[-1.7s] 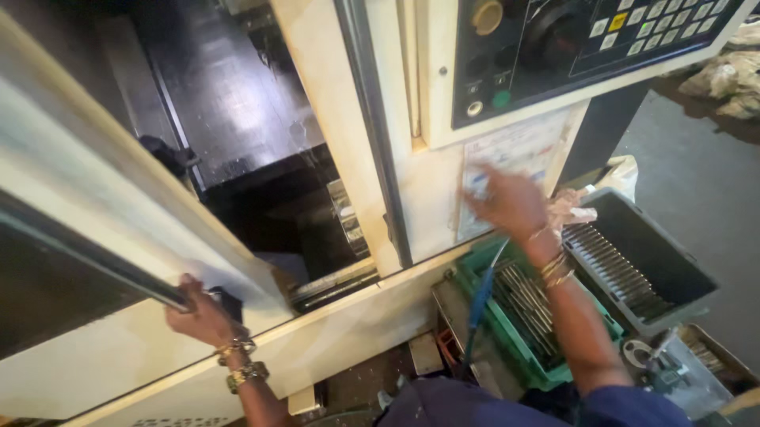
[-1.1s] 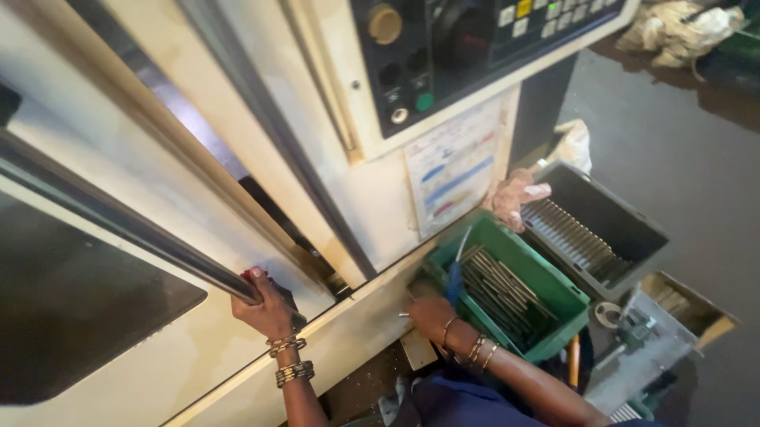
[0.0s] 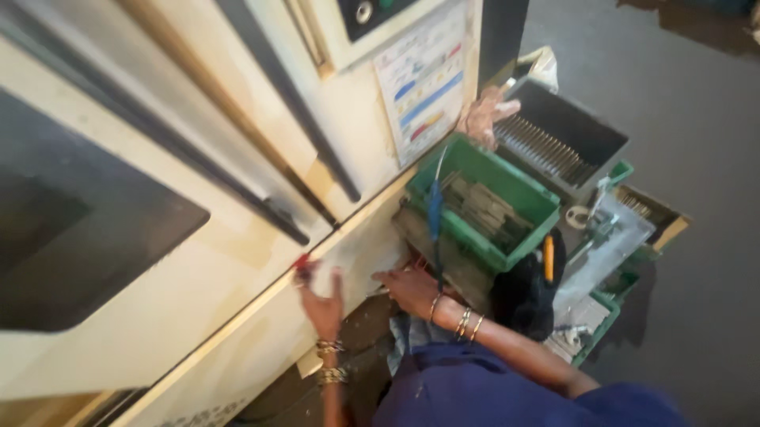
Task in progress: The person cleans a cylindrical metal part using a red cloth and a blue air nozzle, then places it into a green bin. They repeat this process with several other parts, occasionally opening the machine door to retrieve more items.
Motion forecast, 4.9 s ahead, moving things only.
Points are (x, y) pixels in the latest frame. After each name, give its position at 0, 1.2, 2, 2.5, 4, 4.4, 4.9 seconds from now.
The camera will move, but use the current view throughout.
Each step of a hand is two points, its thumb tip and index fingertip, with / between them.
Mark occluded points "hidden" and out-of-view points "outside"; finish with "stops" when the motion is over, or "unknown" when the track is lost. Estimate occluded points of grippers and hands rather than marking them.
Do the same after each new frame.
cylindrical metal part: (380, 276) (338, 334) (326, 311) (322, 344) (349, 309) (372, 297) (362, 317)
left hand: (336, 267)/(307, 257) (345, 335)/(326, 328) (314, 335)/(279, 317) (303, 343)/(282, 321) (350, 333)/(312, 310) (325, 334)/(282, 320) (372, 318)/(332, 297)
right hand: (393, 294)/(376, 277) (353, 324)/(344, 315) (342, 319)/(342, 302) (326, 360)/(327, 338) (348, 297)/(342, 293) (371, 302)/(369, 287) (359, 326)/(359, 307)

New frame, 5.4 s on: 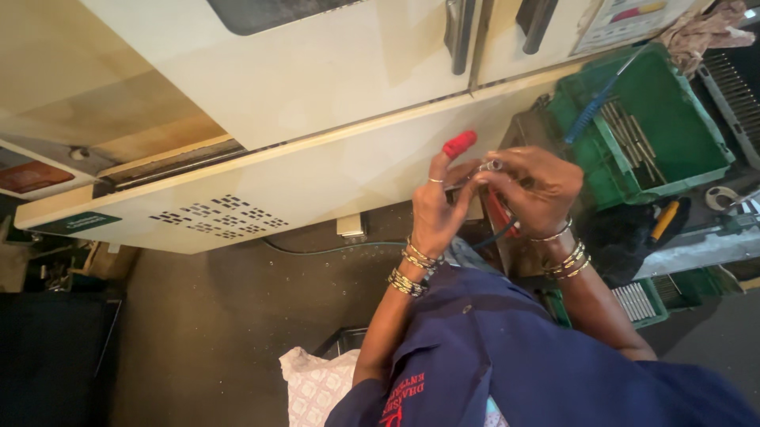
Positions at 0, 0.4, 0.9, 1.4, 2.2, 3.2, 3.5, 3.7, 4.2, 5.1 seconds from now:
cylindrical metal part: (486, 168) (482, 167) (477, 165) (511, 147) (559, 167) (565, 176) (556, 171) hidden hidden hidden
black cloth: (632, 240) (632, 240) (632, 240) (632, 240) (632, 240) (681, 197) (632, 206) (586, 183) (633, 186) (642, 200)
orange-handled tool: (665, 219) (665, 219) (665, 219) (665, 219) (623, 235) hidden hidden hidden hidden hidden
left hand: (480, 180)/(460, 138) (486, 182)/(456, 140) (480, 181)/(449, 142) (503, 152)/(492, 126) (564, 172)/(560, 146) (575, 187)/(549, 144) (564, 184)/(535, 142) (571, 206)/(545, 143) (578, 218)/(567, 180) (579, 221)/(545, 161)
right hand: (485, 170)/(494, 150) (505, 150)/(495, 146) (491, 156)/(485, 147) (561, 151)/(557, 151) (587, 233)/(588, 249) (709, 217)/(709, 198) (631, 226)/(651, 195) (549, 193)/(582, 165) (642, 174)/(601, 180) (648, 178)/(619, 183)

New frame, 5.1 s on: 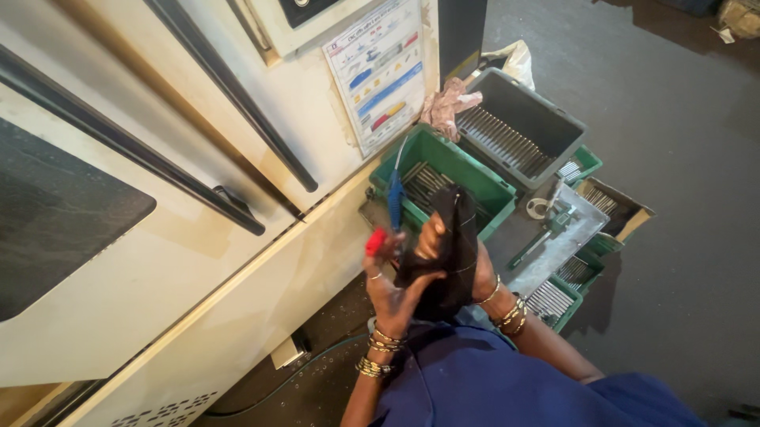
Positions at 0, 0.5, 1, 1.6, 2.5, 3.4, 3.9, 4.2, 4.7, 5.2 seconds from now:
cylindrical metal part: hidden hidden (406, 236) (395, 260) (386, 268) (335, 268) (335, 261) (345, 264) (346, 265) (336, 272)
black cloth: (446, 255) (440, 260) (413, 263) (406, 284) (408, 297) (384, 302) (429, 295) (430, 287) (431, 288) (442, 274)
left hand: (437, 274)/(382, 242) (434, 281)/(391, 243) (414, 290)/(369, 255) (393, 272)/(364, 241) (399, 274)/(390, 250) (344, 268)/(372, 247) (339, 251)/(327, 230) (346, 252)/(332, 230) (342, 250)/(329, 235) (333, 255)/(326, 235)
right hand: (459, 224)/(445, 235) (457, 218)/(435, 244) (430, 245)/(417, 238) (400, 253)/(395, 268) (399, 260)/(388, 260) (376, 284)/(370, 284) (436, 246)/(433, 232) (440, 240)/(435, 227) (446, 234)/(439, 225) (464, 224)/(459, 212)

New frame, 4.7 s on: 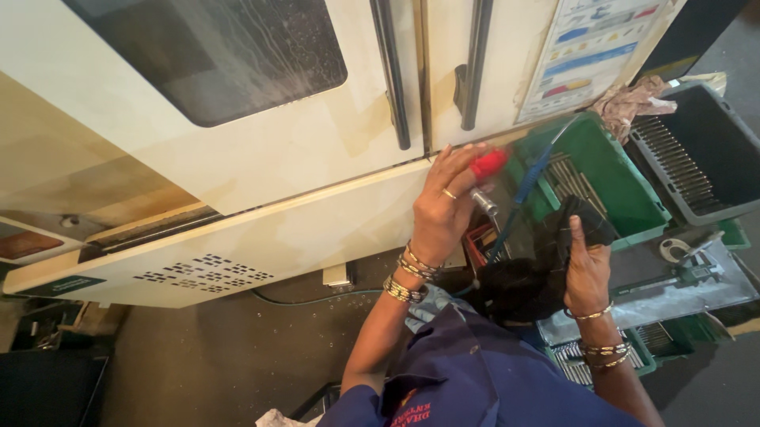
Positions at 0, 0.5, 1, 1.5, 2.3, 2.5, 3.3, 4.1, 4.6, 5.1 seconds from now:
cylindrical metal part: (483, 202) (474, 203) (433, 190) (418, 179) (342, 245) (341, 239) (292, 255) (269, 294) (272, 294) (257, 294)
black cloth: (544, 263) (556, 256) (651, 270) (550, 268) (561, 280) stops
blue air nozzle gun: (533, 176) (533, 176) (533, 176) (533, 176) (537, 155) (485, 202) (371, 307) (350, 300) (352, 301) (384, 285)
left hand: (482, 187)/(483, 165) (474, 187)/(486, 163) (455, 177)/(450, 158) (443, 170)/(448, 154) (322, 229)/(334, 215) (318, 217)/(324, 204) (270, 246)/(274, 226) (246, 288)/(257, 296) (251, 285)/(251, 277) (235, 287)/(237, 270)
right hand: (576, 221)/(569, 210) (598, 219)/(595, 206) (756, 276)/(739, 269) (533, 290)/(561, 285) (512, 152)/(530, 148) (464, 213)/(467, 197) (378, 317)/(364, 294) (345, 329)/(354, 312) (346, 329)/(366, 313) (376, 314)/(374, 284)

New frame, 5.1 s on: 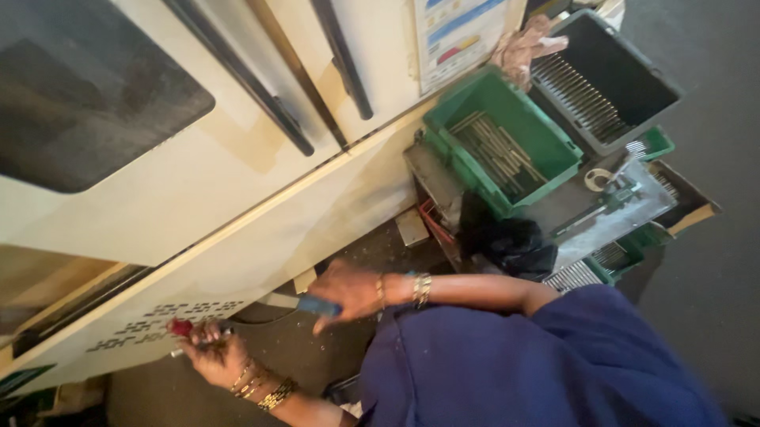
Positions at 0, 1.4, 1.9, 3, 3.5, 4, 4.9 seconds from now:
cream sliding machine door with window: (131, 130) (131, 130) (131, 130) (131, 130) (94, 139) (110, 134) (112, 130)
cylindrical metal part: (202, 343) (393, 210) (404, 224) (558, 151) hidden hidden hidden
blue air nozzle gun: (316, 306) (436, 145) stops
left hand: (174, 343)/(172, 326) (385, 212)/(378, 179) (408, 210)/(394, 179) (265, 146)/(208, 133) (182, 86)/(131, 73) (191, 96)/(178, 92) (220, 101)/(230, 105)
right hand: (321, 334)/(316, 301) (380, 245)/(385, 195) (393, 227)/(396, 214) (547, 148)/(563, 135) (599, 119)/(597, 122) (599, 133)/(596, 133) (588, 122)/(595, 126)

